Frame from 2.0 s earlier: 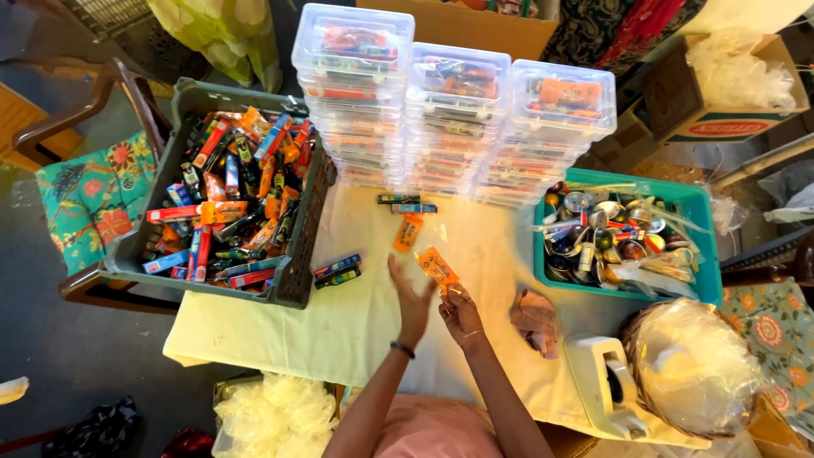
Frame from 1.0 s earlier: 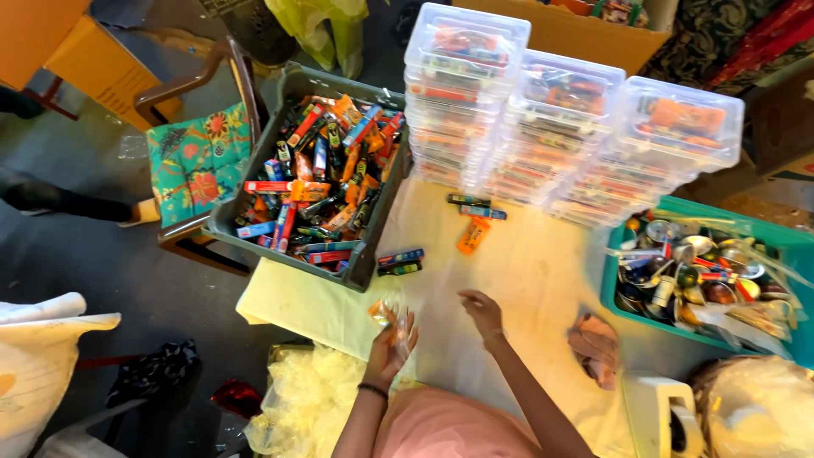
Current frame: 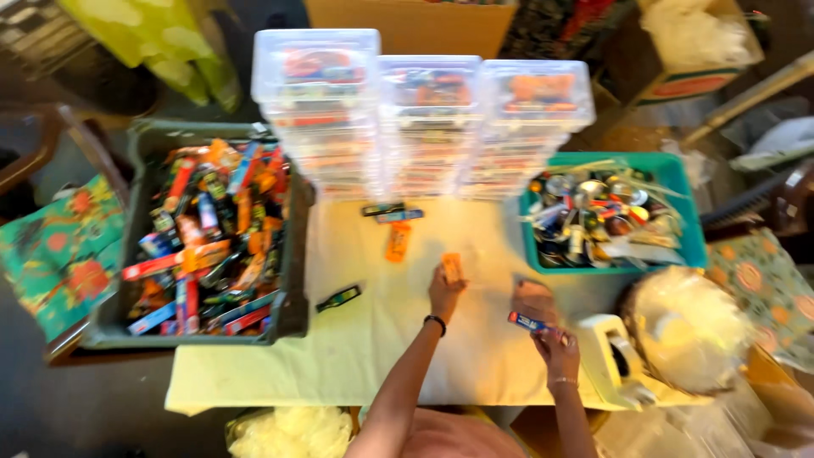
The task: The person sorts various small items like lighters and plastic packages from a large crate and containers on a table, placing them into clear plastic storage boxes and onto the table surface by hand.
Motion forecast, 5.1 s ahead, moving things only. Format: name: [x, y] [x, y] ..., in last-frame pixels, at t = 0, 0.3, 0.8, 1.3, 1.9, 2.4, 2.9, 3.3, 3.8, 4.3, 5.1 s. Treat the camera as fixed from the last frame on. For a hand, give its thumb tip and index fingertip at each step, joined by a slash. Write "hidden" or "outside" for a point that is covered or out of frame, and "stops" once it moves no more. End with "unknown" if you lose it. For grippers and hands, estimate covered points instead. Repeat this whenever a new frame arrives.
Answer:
orange soap packet: [450, 267] [455, 263] [461, 267] [460, 265] [461, 277] [453, 281] [458, 286] [458, 286] [454, 284] [453, 286] [441, 285]
small clear plastic bag: [458, 270] [463, 266] [470, 272] [468, 267] [469, 270] [464, 279] [471, 286] [470, 283] [466, 277] [462, 279] [454, 280]
red and blue toothpaste box: [529, 323] [523, 339] [474, 332] [478, 305] [477, 280] [474, 280] [480, 283] [480, 280] [479, 276] [468, 276] [457, 280]
small dark green bottle: [338, 299] [338, 299] [338, 299] [338, 299] [338, 299] [338, 299] [338, 299] [338, 299] [338, 299] [338, 299] [331, 325]
left hand: [467, 280]/[454, 265] [468, 307]/[460, 272] [469, 299]/[469, 296] [476, 300]/[477, 294] [471, 289]/[475, 280] [442, 277]/[442, 261] [452, 265]/[466, 256] [449, 267]/[465, 259] [450, 268]/[464, 254] [447, 266]/[469, 258] [342, 323]/[332, 318]
right hand: [546, 329]/[552, 325] [539, 355]/[544, 349] [496, 343]/[494, 340] [491, 324]/[494, 320] [488, 306]/[490, 305] [492, 299]/[491, 293] [492, 306]/[494, 298] [495, 302]/[500, 293] [487, 300]/[497, 298] [484, 304]/[481, 298] [489, 366]/[483, 341]

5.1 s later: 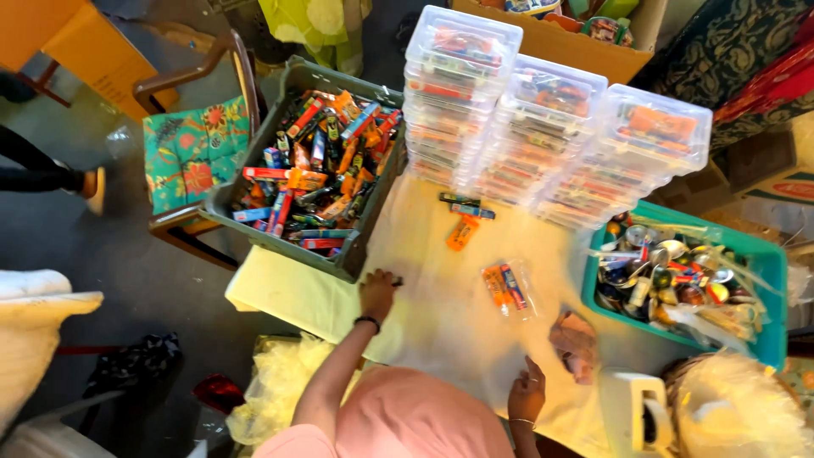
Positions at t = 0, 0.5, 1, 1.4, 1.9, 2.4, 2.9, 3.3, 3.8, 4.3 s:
orange soap packet: [496, 288] [496, 288] [496, 288] [496, 288] [496, 288] [496, 288] [472, 279] [475, 284] [473, 297] [473, 325]
small clear plastic bag: [509, 288] [509, 288] [509, 288] [509, 288] [509, 288] [509, 288] [473, 293] [479, 296] [477, 314] [474, 344]
red and blue toothpaste box: [513, 286] [513, 286] [513, 286] [513, 286] [513, 286] [513, 286] [476, 293] [481, 297] [480, 314] [484, 343]
small dark green bottle: [392, 281] [483, 346] [554, 315] [552, 292] [543, 291] [543, 291] [488, 307] [489, 308] [488, 324] [509, 350]
left hand: [400, 284]/[392, 277] [480, 345]/[484, 345] [472, 349]/[474, 346] [464, 342]/[467, 341] [489, 339]/[492, 344] [482, 326]/[479, 330] [452, 294]/[449, 296] [465, 306]/[459, 310] [460, 331]/[456, 328] [468, 304]/[496, 337]
right hand: [522, 379]/[525, 354] [503, 361]/[499, 352] [557, 336]/[559, 326] [552, 315]/[558, 316] [564, 316]/[567, 312] [534, 328]/[533, 328] [505, 347]/[493, 345] [496, 329]/[474, 332] [492, 311]/[483, 306] [486, 343]/[480, 342]

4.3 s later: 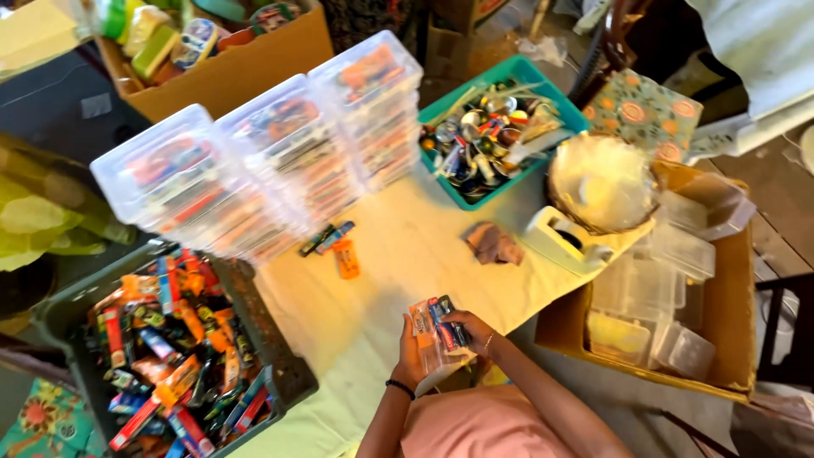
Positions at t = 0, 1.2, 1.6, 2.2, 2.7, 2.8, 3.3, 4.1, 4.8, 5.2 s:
orange soap packet: [421, 322] [448, 318] [425, 340] [404, 387] [421, 309] [424, 307] [435, 292] [440, 298] [440, 298] [455, 316]
small clear plastic bag: [436, 329] [462, 314] [440, 333] [416, 376] [433, 303] [435, 302] [438, 280] [442, 286] [442, 286] [451, 307]
red and blue toothpaste box: [440, 324] [465, 307] [440, 326] [415, 367] [434, 297] [438, 294] [441, 276] [443, 286] [443, 286] [451, 307]
small dark green bottle: [453, 321] [477, 295] [449, 314] [421, 356] [440, 287] [443, 285] [434, 266] [440, 276] [440, 276] [445, 299]
clear plastic lidded box: hidden [635, 279] [727, 184] [444, 287] [451, 296] [451, 296] [451, 296] [444, 284] [453, 291] [460, 303]
left hand: [403, 312]/[443, 307] [427, 319]/[449, 293] [405, 345]/[426, 311] [386, 393]/[394, 351] [419, 310]/[425, 293] [422, 306]/[427, 291] [428, 306]/[430, 296] [426, 306]/[421, 295] [415, 335]/[431, 309] [447, 330]/[427, 312]
right hand: [442, 318]/[439, 321] [622, 285]/[640, 274] [711, 241]/[710, 236] [478, 315]/[471, 306] [456, 286]/[444, 291] [457, 286]/[447, 287] [447, 262]/[440, 255] [450, 269]/[444, 262] [499, 316]/[481, 314] [487, 304]/[481, 284]

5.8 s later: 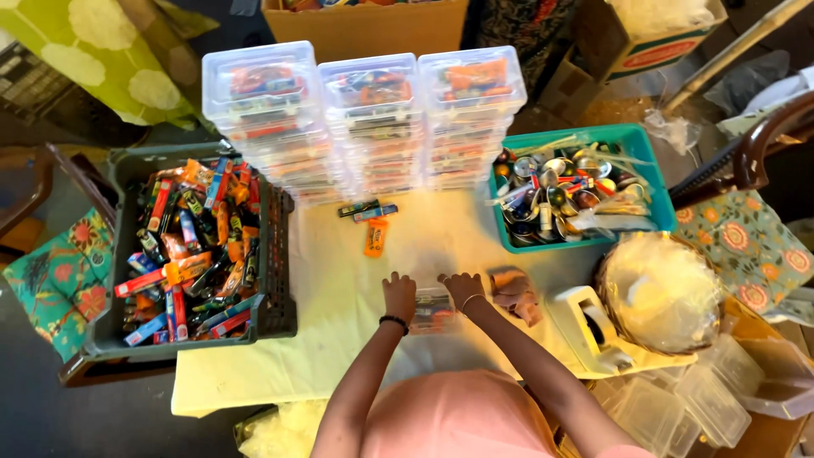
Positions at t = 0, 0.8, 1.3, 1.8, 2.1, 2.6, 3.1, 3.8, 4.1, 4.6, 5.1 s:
clear plastic lidded box: [432, 310] [433, 311] [433, 313] [421, 328] [394, 199] [379, 54] [355, 61] stops
left hand: [404, 294]/[408, 292] [416, 282]/[414, 287] [411, 287]/[413, 292] [366, 354]/[366, 350] [362, 347]/[369, 347] [354, 349]/[362, 348] [352, 349]/[362, 348] [355, 351]/[362, 349] [358, 349]/[363, 348] [354, 347]/[359, 343] [404, 344]/[405, 339]
right hand: [461, 300]/[443, 280] [451, 290]/[446, 287] [450, 285]/[447, 287] [450, 330]/[453, 312] [442, 207]/[439, 189] [357, 75]/[401, 87] [351, 114]/[365, 120] [551, 326]/[550, 323] [616, 304]/[621, 298] [647, 283]/[652, 272] [672, 277]/[688, 263]

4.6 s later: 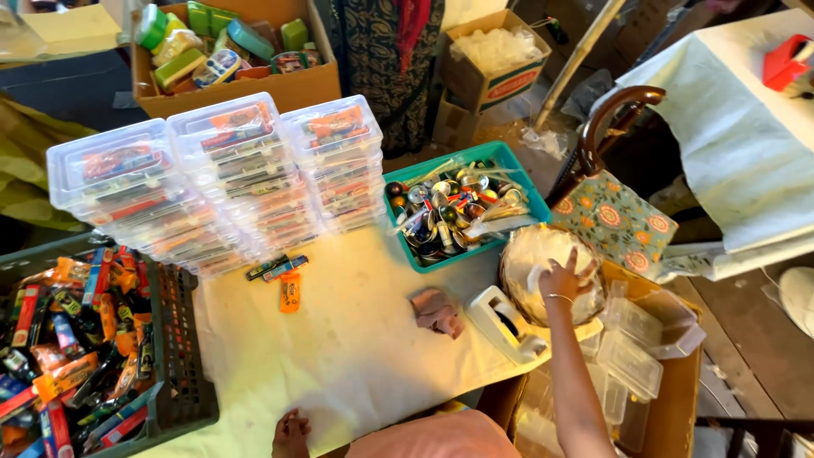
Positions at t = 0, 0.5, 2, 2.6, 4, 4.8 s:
orange soap packet: [290, 293] [290, 293] [290, 293] [290, 293] [377, 323] [391, 332]
small clear plastic bag: hidden hidden [532, 260] [392, 315] [262, 347] [251, 349]
left hand: [290, 407]/[296, 401] [340, 389]/[342, 384] [389, 362]/[385, 351] [388, 332]/[399, 334] [299, 362]/[296, 361] [286, 375]/[278, 359]
right hand: [545, 272]/[547, 261] [560, 261]/[570, 246] [512, 252]/[512, 254] [402, 294]/[399, 295] [378, 334]/[390, 322] [396, 340]/[403, 334]

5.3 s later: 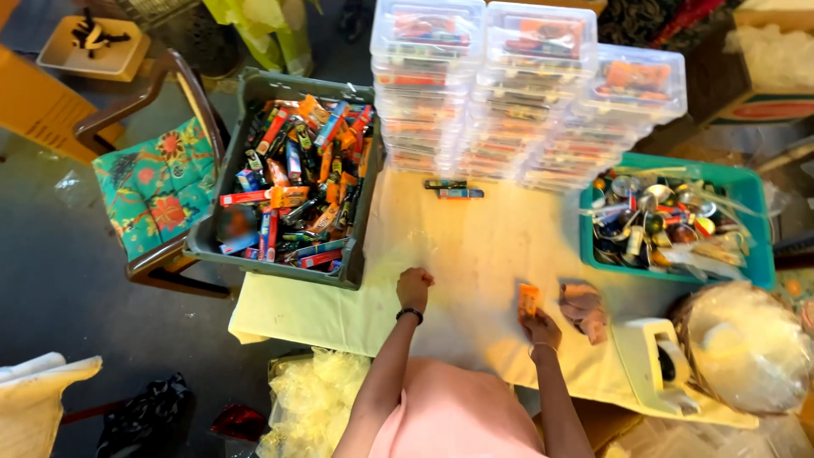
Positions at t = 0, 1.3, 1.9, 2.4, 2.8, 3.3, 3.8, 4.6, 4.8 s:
orange soap packet: [528, 302] [430, 263] [439, 265] [428, 246] [415, 237] [421, 223] [429, 234] [435, 257] [432, 256]
small clear plastic bag: [413, 252] [448, 257] [443, 243] [446, 258] [439, 239] [441, 231] [445, 246] [449, 255] [449, 253]
red and blue toothpaste box: [460, 193] [460, 193] [460, 193] [460, 193] [460, 193] [476, 202] [501, 250] [489, 292] [485, 292]
left hand: [427, 278]/[430, 280] [468, 283]/[472, 276] [434, 247]/[433, 236] [440, 253]/[440, 243] [431, 250]/[419, 235] [443, 277]/[436, 245] [450, 273]/[438, 272] [463, 281]/[460, 279] [467, 281]/[464, 278]
right hand: [523, 314]/[531, 307] [465, 280]/[459, 276] [454, 280]/[449, 269] [452, 281]/[448, 275] [489, 236]/[487, 230] [484, 224]/[487, 218] [515, 267]/[517, 262] [500, 307]/[507, 303] [494, 306]/[501, 301]

